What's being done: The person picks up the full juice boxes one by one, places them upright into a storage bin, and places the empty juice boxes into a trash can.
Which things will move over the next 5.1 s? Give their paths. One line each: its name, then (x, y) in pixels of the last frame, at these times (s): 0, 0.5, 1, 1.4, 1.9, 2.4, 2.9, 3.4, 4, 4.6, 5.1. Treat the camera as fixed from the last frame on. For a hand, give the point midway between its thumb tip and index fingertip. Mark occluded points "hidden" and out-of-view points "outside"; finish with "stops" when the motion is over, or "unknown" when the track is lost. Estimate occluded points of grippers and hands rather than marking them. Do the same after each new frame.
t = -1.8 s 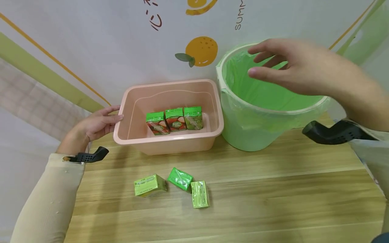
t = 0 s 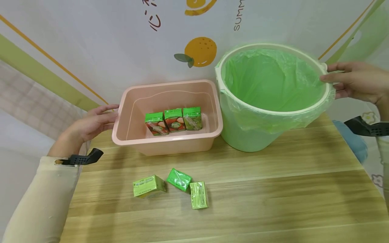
light green lemon juice box: (149, 186) (149, 186) (149, 186) (149, 186) (149, 186) (149, 187) (131, 181) (136, 156) (188, 118) (277, 73) (295, 81)
left hand: (114, 110) (84, 126) (99, 160) (123, 179) (146, 187) (151, 187) (133, 180) (138, 158) (191, 120) (277, 70) (296, 79)

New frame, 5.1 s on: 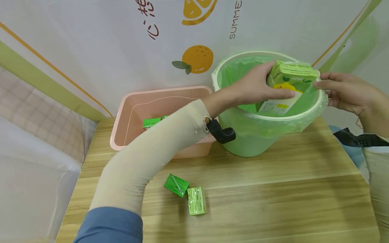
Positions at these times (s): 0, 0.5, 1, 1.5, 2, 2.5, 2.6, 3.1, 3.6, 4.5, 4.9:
bright green juice box: (177, 186) (177, 186) (177, 186) (177, 186) (177, 186) (177, 186) (177, 186) (177, 189) (175, 191) (173, 166) (196, 134)
left hand: (288, 86) (287, 84) (248, 93) (191, 132) (154, 164) (159, 185) (162, 186) (174, 191) (176, 194) (172, 163) (196, 130)

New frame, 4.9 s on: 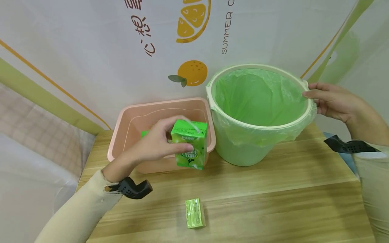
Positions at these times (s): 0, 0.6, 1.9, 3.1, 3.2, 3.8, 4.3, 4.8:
bright green juice box: (190, 144) (243, 96) hidden hidden hidden hidden hidden hidden
light green lemon juice box: (194, 213) (194, 213) (194, 213) (194, 213) (194, 213) (194, 215) (202, 214) (202, 199)
left hand: (191, 140) (246, 86) (257, 91) (176, 196) (179, 200) (197, 214) (203, 220) (202, 204)

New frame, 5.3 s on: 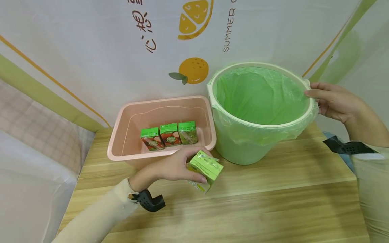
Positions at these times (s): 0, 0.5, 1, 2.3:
light green lemon juice box: (204, 171) (219, 126) (254, 91) hidden
left hand: (207, 172) (224, 120) (258, 82) (222, 71)

